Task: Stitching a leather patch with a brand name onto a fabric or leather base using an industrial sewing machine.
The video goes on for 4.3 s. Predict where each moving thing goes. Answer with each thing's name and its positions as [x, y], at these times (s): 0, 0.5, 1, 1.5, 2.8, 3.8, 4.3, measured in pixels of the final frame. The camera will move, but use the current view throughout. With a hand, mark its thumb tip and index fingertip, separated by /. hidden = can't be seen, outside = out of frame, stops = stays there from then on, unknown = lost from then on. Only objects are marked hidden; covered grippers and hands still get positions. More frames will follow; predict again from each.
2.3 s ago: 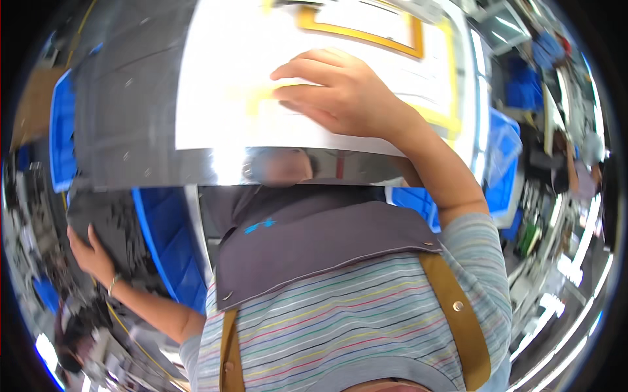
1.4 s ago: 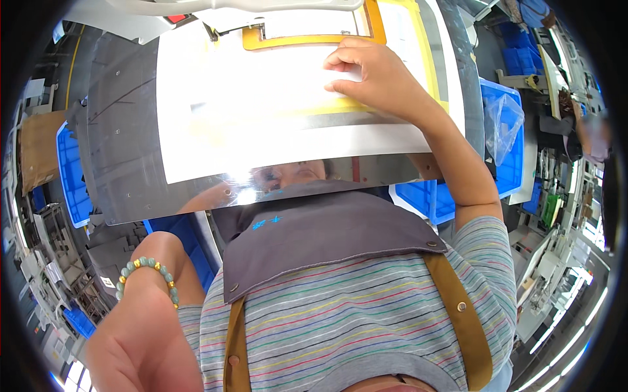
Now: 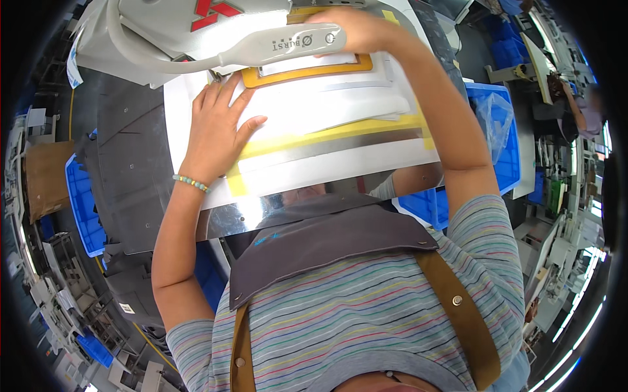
large dark leather panel: hidden hidden hidden [83, 164] [169, 130] [167, 141] [247, 95]
left hand: [264, 118]/[251, 87] [262, 118]/[249, 91] [252, 118]/[240, 93] [92, 169]/[88, 168] [185, 173]/[187, 158] [145, 218]/[142, 210] [184, 155]/[189, 138]
right hand: [311, 56]/[308, 32] [346, 58]/[344, 48] [325, 53]/[315, 44] [386, 46]/[374, 35] [237, 141]/[238, 132] [243, 134]/[241, 134] [343, 92]/[335, 88]

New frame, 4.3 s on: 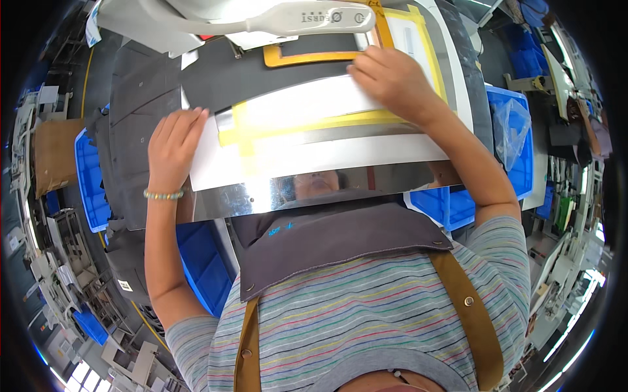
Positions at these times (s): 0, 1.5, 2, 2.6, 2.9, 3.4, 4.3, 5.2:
large dark leather panel: [267, 74] [329, 40] [333, 41] [326, 48] [326, 48] [326, 48] [326, 48] [342, 47]
small black patch with white brand label: hidden [487, 150] [487, 150] [489, 159] [477, 120] [506, 107] [419, 130] [419, 130]
left hand: [198, 129]/[205, 112] [234, 108]/[246, 81] [236, 105]/[243, 82] [236, 108]/[245, 82] [196, 114]/[205, 88] [210, 85]/[219, 62] [233, 113]/[248, 83] [247, 115]/[254, 80]
right hand: [365, 79]/[357, 73] [405, 90]/[402, 72] [485, 126]/[485, 126] [479, 143]/[478, 142] [469, 128]/[467, 126] [514, 98]/[513, 98] [433, 67]/[429, 62] [403, 93]/[401, 70]

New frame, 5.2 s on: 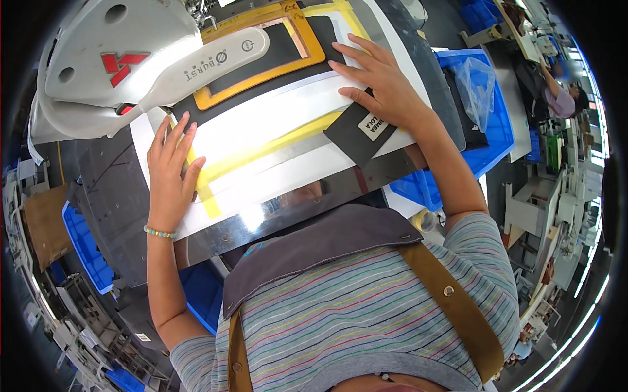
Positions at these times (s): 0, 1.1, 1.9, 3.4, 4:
large dark leather panel: [267, 65] [223, 121] stops
small black patch with white brand label: [366, 128] [321, 56] [226, 76] [197, 73] [214, 92]
left hand: [199, 159]/[195, 125] [175, 138]/[177, 111] [197, 93]/[198, 82] [167, 94]/[169, 77] [149, 99]/[148, 85]
right hand: [342, 91]/[335, 67] [331, 44]/[327, 44] [247, 79]/[224, 85] [234, 73]/[217, 84] [242, 86]/[223, 89]

